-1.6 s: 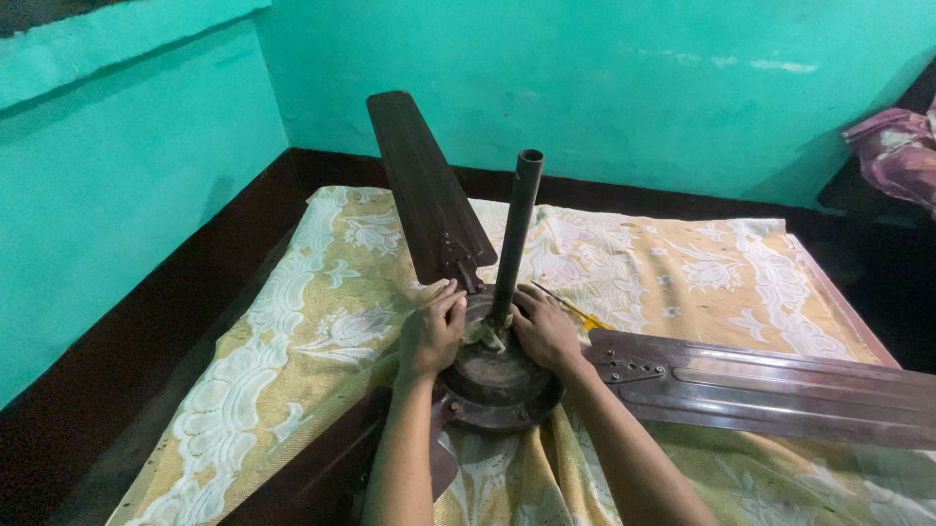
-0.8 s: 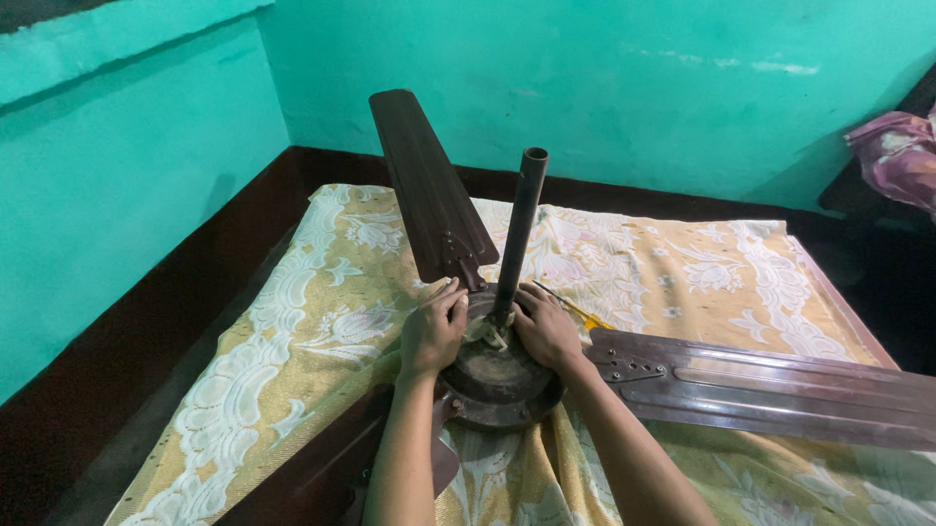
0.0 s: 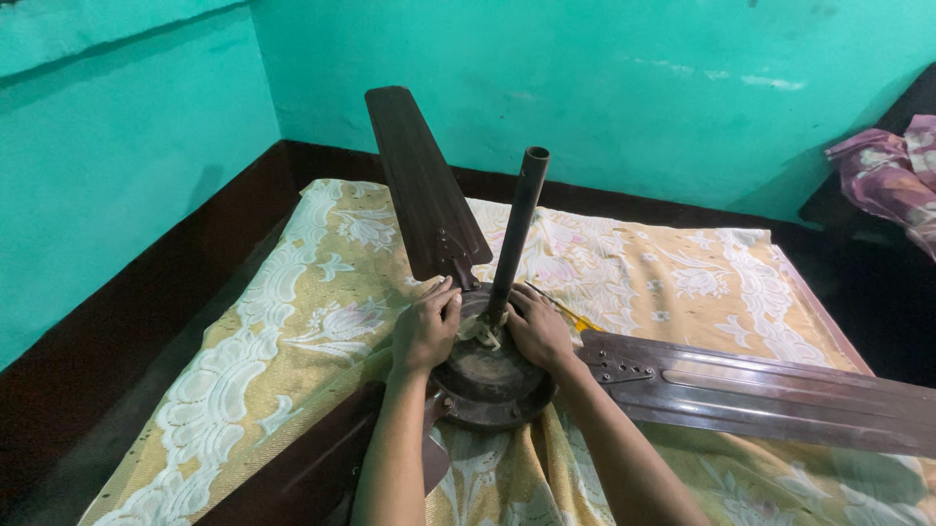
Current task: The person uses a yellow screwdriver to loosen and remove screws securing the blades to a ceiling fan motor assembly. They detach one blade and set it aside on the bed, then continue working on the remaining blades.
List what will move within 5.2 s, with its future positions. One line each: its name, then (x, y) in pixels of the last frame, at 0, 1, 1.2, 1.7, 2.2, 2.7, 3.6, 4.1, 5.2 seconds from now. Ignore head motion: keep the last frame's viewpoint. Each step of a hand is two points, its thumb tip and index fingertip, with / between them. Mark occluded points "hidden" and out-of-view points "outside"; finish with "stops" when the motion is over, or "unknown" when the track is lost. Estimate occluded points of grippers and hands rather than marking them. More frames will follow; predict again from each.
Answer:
yellow-handled screwdriver: (573, 319) (591, 234) (644, 336) (648, 354) (619, 331) (644, 329) (619, 295) stops
left hand: (456, 294)/(458, 288) (453, 286)/(450, 260) (469, 308)/(463, 288) (553, 331)/(568, 299) (558, 332)/(569, 315) (614, 338)/(627, 320) (569, 304)/(579, 292) (565, 302)/(575, 288) (564, 309)/(568, 277)
right hand: (506, 307)/(506, 293) (598, 250)/(596, 225) (597, 282)/(590, 266) (602, 350)/(573, 328) (654, 351)/(683, 307) (778, 285)/(728, 292) (653, 241)/(660, 227) (646, 247)/(658, 234) (652, 240)/(666, 234)

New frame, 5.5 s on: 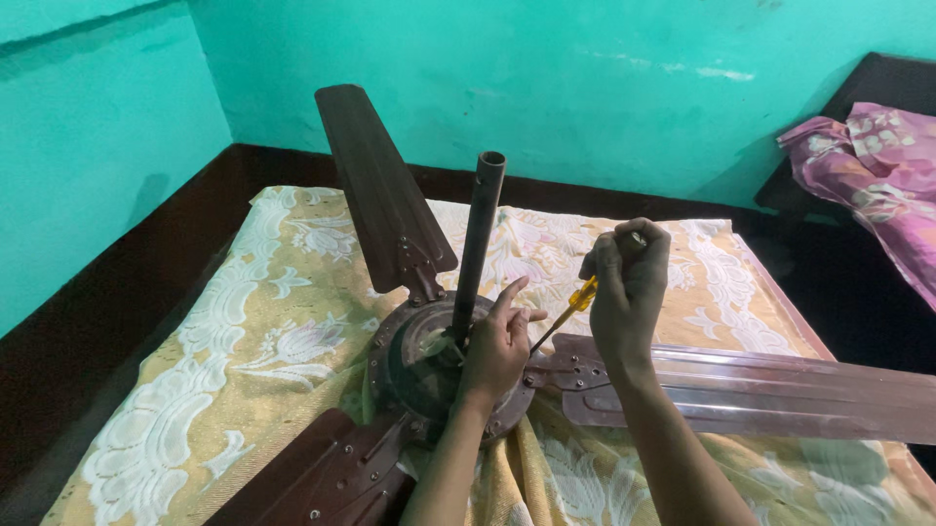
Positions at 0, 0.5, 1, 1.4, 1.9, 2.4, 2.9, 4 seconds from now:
yellow-handled screwdriver: (578, 301) (575, 302) (575, 299) (575, 299) (559, 296) (569, 298) (567, 295) (570, 289)
left hand: (525, 313)/(526, 279) (523, 312)/(524, 277) (527, 313)/(528, 283) (556, 333)/(547, 293) (553, 327)/(551, 311) (551, 326)/(549, 308) (552, 328)/(552, 308) (550, 324)/(545, 304)
right hand: (603, 240)/(616, 231) (603, 239)/(615, 231) (603, 234)/(615, 226) (603, 238)/(614, 222) (586, 245)/(575, 221) (617, 232)/(611, 232) (592, 221)/(590, 217) (590, 218)/(589, 208)

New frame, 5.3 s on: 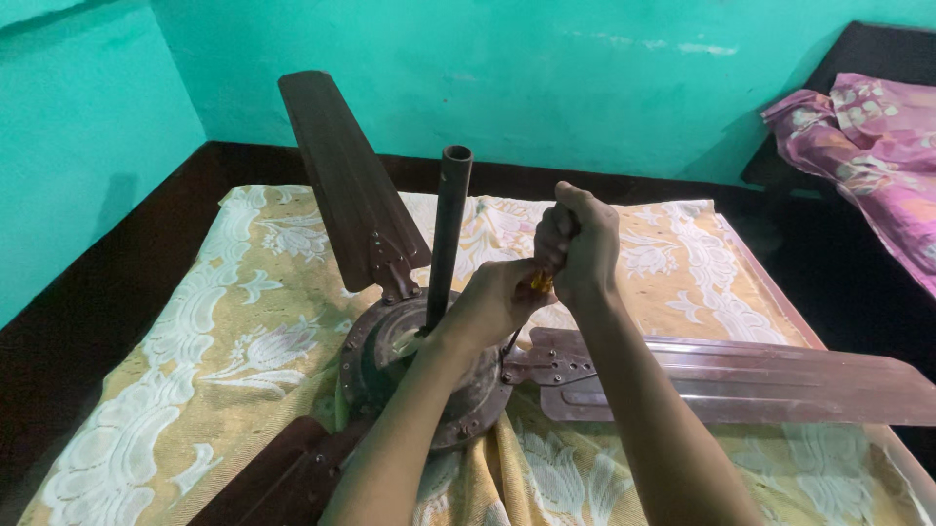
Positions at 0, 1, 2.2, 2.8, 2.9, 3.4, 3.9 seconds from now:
yellow-handled screwdriver: (540, 283) (537, 289) (536, 270) (524, 282) (513, 285) (507, 274) (522, 276)
left hand: (554, 294)/(554, 273) (560, 295)/(550, 276) (547, 278)/(535, 262) (537, 284)/(526, 274) (532, 288)/(524, 278) (515, 278)/(508, 274) (527, 279)/(520, 253)
right hand: (566, 185)/(575, 226) (563, 210)/(553, 215) (546, 202)/(542, 206) (541, 218)/(520, 210) (531, 217)/(508, 212) (518, 237)/(529, 205) (521, 229)/(551, 175)

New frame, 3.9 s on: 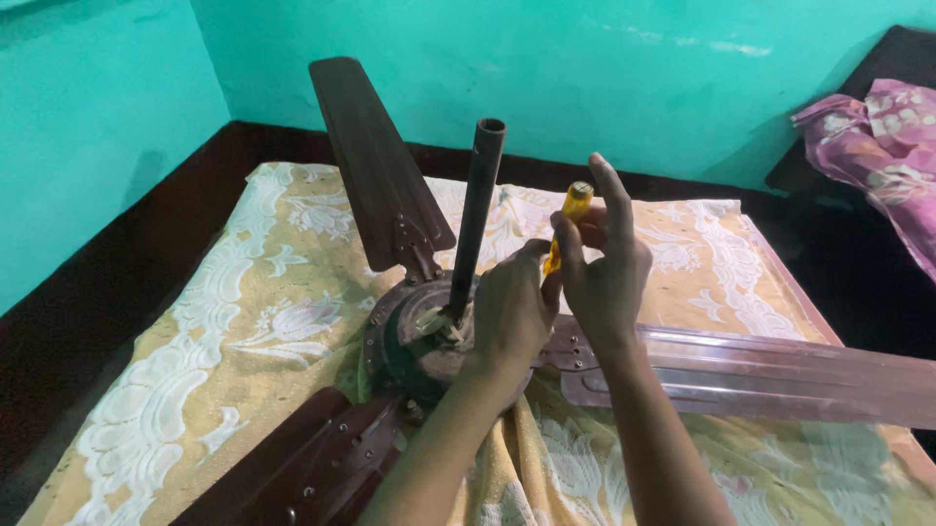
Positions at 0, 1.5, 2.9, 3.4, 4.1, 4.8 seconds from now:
left hand: (555, 269)/(551, 243) (569, 270)/(573, 244) (578, 259)/(573, 236) (574, 268)/(567, 232) (565, 272)/(567, 240) (567, 259)/(551, 246)
right hand: (555, 217)/(591, 165) (559, 225)/(586, 196) (589, 204)/(606, 163) (587, 211)/(602, 170) (566, 217)/(583, 184) (560, 214)/(572, 184)

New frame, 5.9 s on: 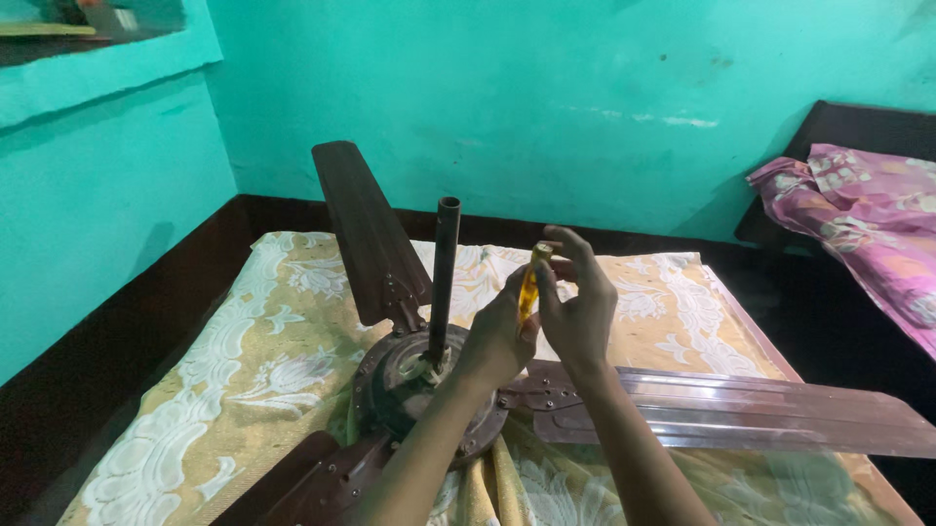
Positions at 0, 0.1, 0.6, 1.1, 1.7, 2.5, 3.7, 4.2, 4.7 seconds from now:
left hand: (533, 310)/(523, 268) (534, 306)/(532, 274) (537, 304)/(529, 271) (530, 303)/(517, 300) (536, 306)/(521, 297) (524, 307)/(519, 286) (532, 308)/(534, 300) (539, 307)/(537, 282) (543, 309)/(529, 282)
right hand: (538, 261)/(551, 230) (536, 264)/(549, 227) (524, 274)/(540, 237) (528, 281)/(534, 239) (529, 277)/(543, 242) (525, 277)/(530, 233) (533, 269)/(546, 236) (537, 254)/(544, 233) (541, 264)/(553, 224)

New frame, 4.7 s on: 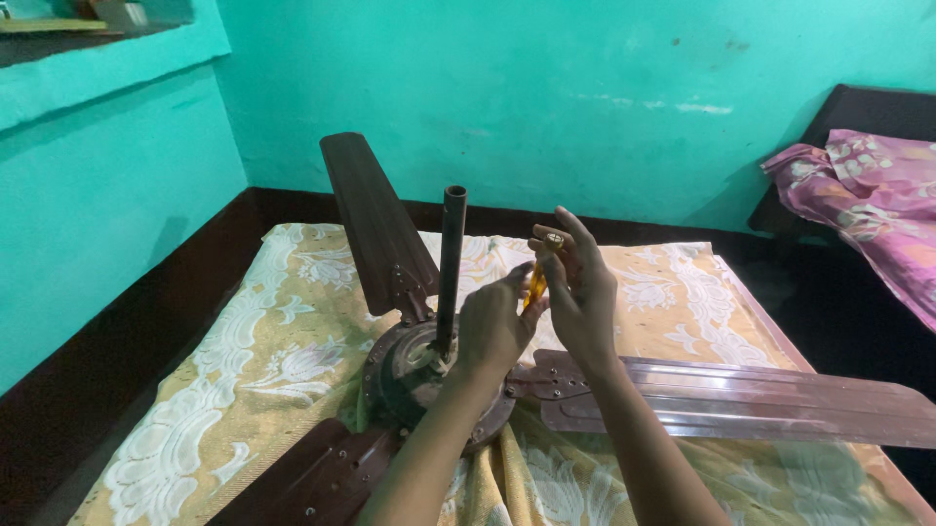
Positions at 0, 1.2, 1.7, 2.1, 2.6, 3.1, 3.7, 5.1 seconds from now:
yellow-handled screwdriver: (532, 297) (533, 285) (530, 289) (529, 295) (524, 288) (530, 293) (512, 286) (527, 314)
left hand: (548, 299)/(533, 272) (542, 296)/(535, 266) (542, 296)/(533, 274) (544, 295)/(526, 271) (537, 291)/(527, 267) (545, 301)/(539, 274) (526, 284)/(514, 265) (539, 315)/(529, 294)
right hand: (544, 254)/(555, 213) (549, 251)/(569, 206) (543, 251)/(570, 202) (536, 257)/(563, 211) (532, 258)/(542, 213) (532, 257)/(550, 209) (526, 325)/(524, 316) (524, 343)/(521, 334)

